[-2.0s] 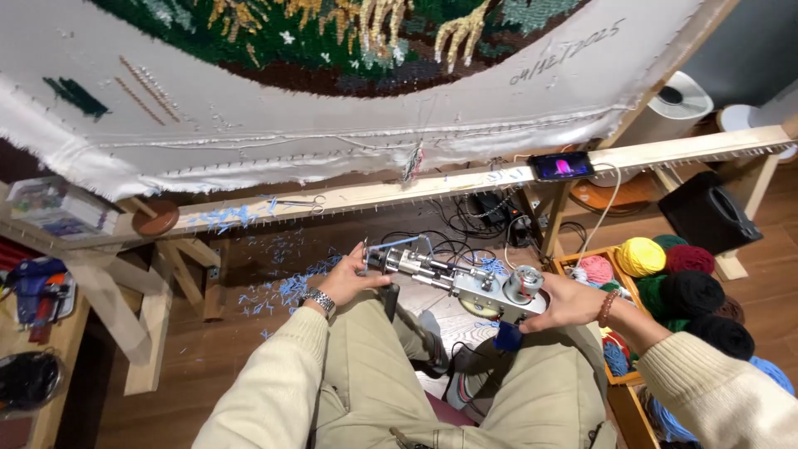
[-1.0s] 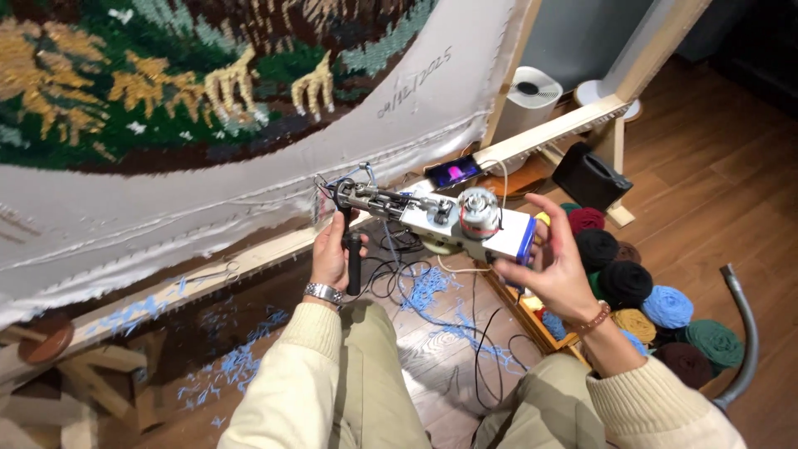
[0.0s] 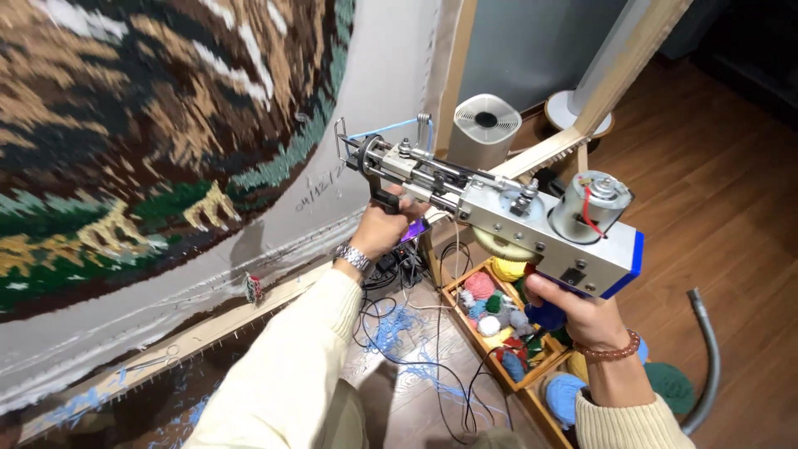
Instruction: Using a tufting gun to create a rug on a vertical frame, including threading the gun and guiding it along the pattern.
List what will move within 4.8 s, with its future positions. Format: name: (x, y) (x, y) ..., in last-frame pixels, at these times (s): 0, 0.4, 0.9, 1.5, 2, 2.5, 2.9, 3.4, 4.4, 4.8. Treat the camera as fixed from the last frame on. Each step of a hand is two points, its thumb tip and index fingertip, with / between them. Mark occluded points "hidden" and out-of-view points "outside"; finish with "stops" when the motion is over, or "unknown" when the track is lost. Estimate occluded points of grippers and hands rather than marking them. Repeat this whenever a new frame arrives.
silver and blue tufting gun: (505, 218) (673, 33) outside outside outside outside outside outside outside outside
light blue yarn strand: (389, 127) outside outside outside outside outside outside outside outside outside
left hand: (415, 223)/(421, 193) (522, 57)/(495, 69) outside outside outside outside outside outside outside outside
right hand: (528, 275)/(539, 294) (789, 125)/(755, 125) outside outside outside outside outside outside outside outside

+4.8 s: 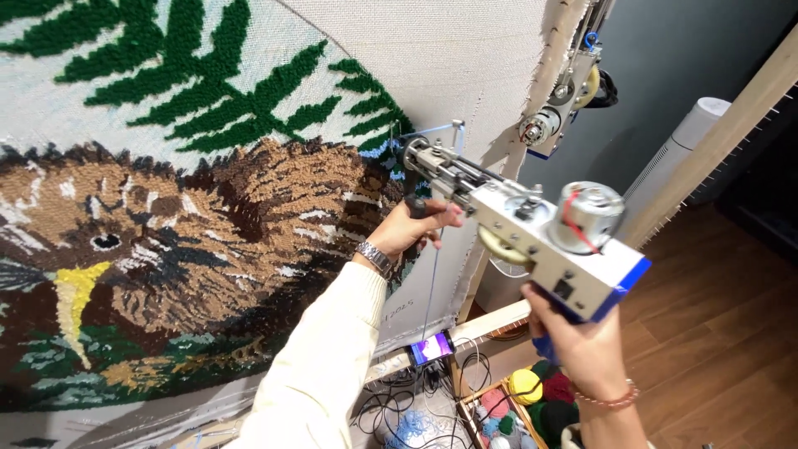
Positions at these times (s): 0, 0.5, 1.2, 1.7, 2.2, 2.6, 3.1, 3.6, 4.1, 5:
silver and blue tufting gun: (514, 222) (560, 242) (551, 248) (515, 234) (506, 230) (490, 228) (482, 224) (489, 218) (552, 220) (511, 223)
light blue yarn strand: (435, 268) (462, 275) (433, 209) (440, 282) (434, 282) (438, 278) (430, 280) (432, 278) (457, 280) (450, 277)
left hand: (452, 214)/(459, 216) (479, 231)/(482, 218) (432, 214)/(435, 202) (461, 219)/(455, 213) (433, 201)/(447, 224) (429, 200)/(441, 218) (427, 194)/(436, 210) (426, 191)/(432, 204) (477, 214)/(481, 214) (460, 216)/(449, 214)
right hand: (528, 297)/(542, 281) (572, 314)/(583, 305) (566, 323)/(570, 306) (529, 309)/(545, 281) (516, 308)/(541, 280) (499, 313)/(520, 274) (489, 314)/(501, 286) (503, 309)/(520, 271) (564, 300)/(575, 286) (522, 304)/(548, 277)

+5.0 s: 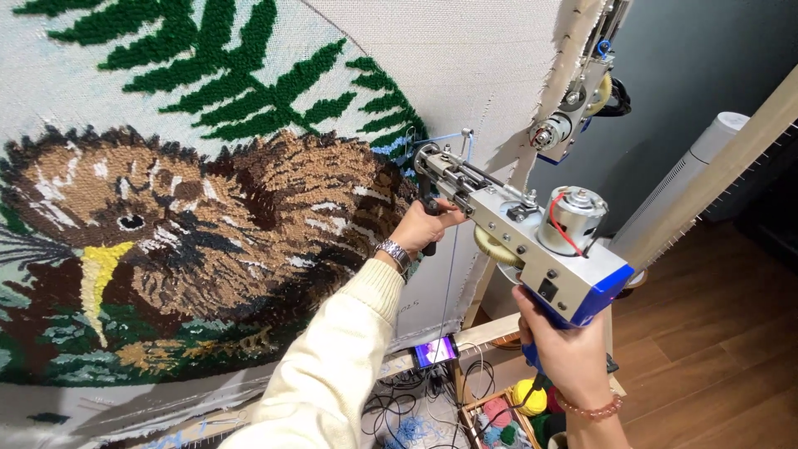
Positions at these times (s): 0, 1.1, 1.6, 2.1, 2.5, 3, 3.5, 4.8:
silver and blue tufting gun: (511, 222) (501, 227) (568, 243) (459, 265) (346, 275) (339, 274) (399, 282) (337, 297)
light blue yarn strand: (450, 272) (432, 274) (465, 272) (359, 181) (227, 236) (219, 232) (301, 205) hidden
left hand: (463, 215)/(452, 213) (455, 209)/(446, 215) (492, 218)/(489, 225) (384, 259)/(385, 253) (288, 284)/(283, 294) (284, 285)/(275, 299) (354, 276)/(346, 281) (288, 305)/(266, 322)
right hand: (517, 297)/(543, 273) (502, 305)/(521, 272) (575, 308)/(584, 305) (604, 301)/(519, 268) (415, 164)/(415, 153) (427, 153)/(423, 153) (416, 313)/(409, 303) unknown

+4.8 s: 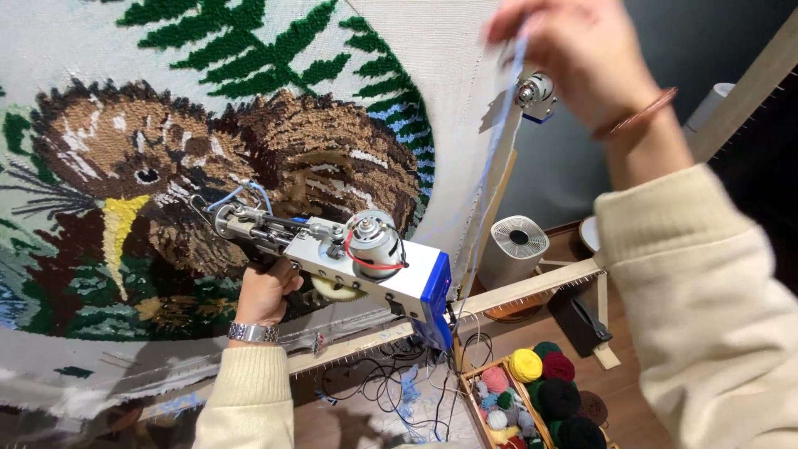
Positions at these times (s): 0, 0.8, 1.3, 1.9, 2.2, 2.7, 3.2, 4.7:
silver and blue tufting gun: (339, 256) (441, 223) (516, 213) (507, 186) (496, 184) (477, 183) (469, 182) (546, 199)
light blue yarn strand: hidden (348, 151) (441, 236) (432, 230) (429, 229) (428, 228) (422, 229) (450, 236)
left hand: (294, 263)/(273, 276) (376, 217)/(377, 221) (447, 199)/(449, 202) (459, 176)/(451, 180) (453, 175)/(444, 174) (442, 172)/(437, 171) (441, 168)/(435, 171) (478, 187)/(478, 187)

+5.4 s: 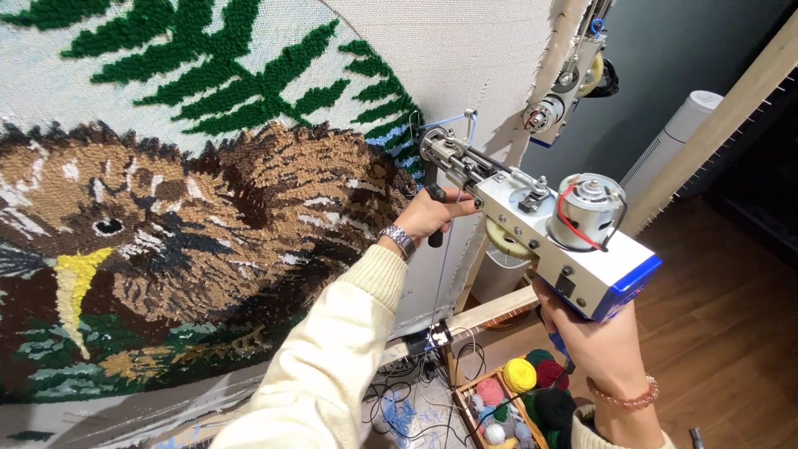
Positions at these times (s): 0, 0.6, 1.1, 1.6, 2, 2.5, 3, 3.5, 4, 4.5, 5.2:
silver and blue tufting gun: (517, 210) (489, 199) (497, 199) (494, 204) (538, 209) (551, 245) (421, 278) (432, 391) (432, 421) (329, 366) (409, 328)
light blue yarn strand: (445, 264) (436, 266) (436, 254) (444, 238) (433, 265) (392, 302) (355, 335) (393, 341) (437, 347) (616, 386) (401, 393)
left hand: (477, 206)/(472, 202) (458, 190)/(451, 185) (460, 185)/(453, 179) (453, 182)/(450, 182) (466, 190)/(472, 197) (455, 228)/(457, 235) (346, 277)/(344, 293) (381, 356)/(380, 354) (364, 406)/(363, 424) (290, 376)/(263, 398) (355, 331)/(348, 337)
right hand: (539, 295)/(552, 266) (547, 280)/(559, 278) (555, 264)/(566, 262) (558, 262)/(562, 257) (567, 277)/(584, 225) (610, 312)/(580, 271) (551, 265)/(468, 276) (397, 369)/(365, 333) (479, 324)/(471, 326) (767, 398)/(763, 389) (532, 370)/(484, 360)

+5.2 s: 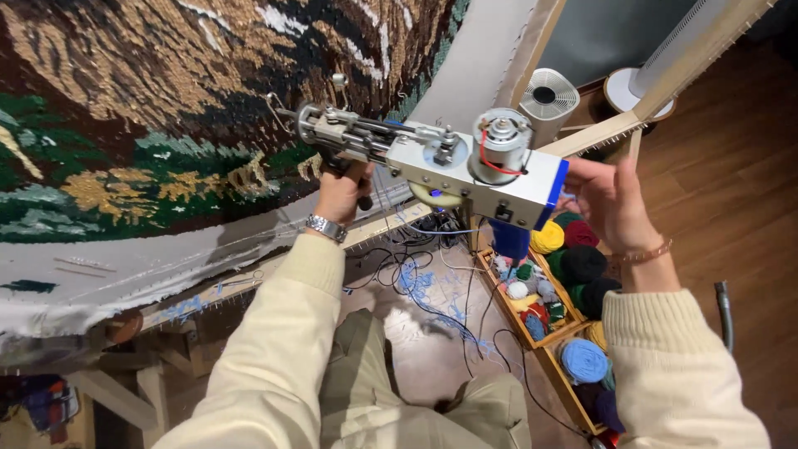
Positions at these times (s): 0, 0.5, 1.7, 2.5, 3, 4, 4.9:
silver and blue tufting gun: (436, 162) (425, 244) (384, 358) (369, 354) stops
light blue yarn strand: (430, 232) (396, 280) hidden (414, 313) (458, 272) (366, 308) (342, 318)
left hand: (370, 163)/(363, 171) (365, 238)/(367, 230) (336, 360)/(337, 338) (280, 306)/(313, 316) (343, 271)/(342, 267) (320, 198)/(319, 196) (328, 307)/(331, 310)
right hand: (626, 160)/(543, 173) (465, 293)/(476, 270) (421, 390)/(424, 368) (446, 326)/(433, 324) (563, 214)/(572, 205) (367, 308)/(367, 308) (348, 324)/(347, 322)

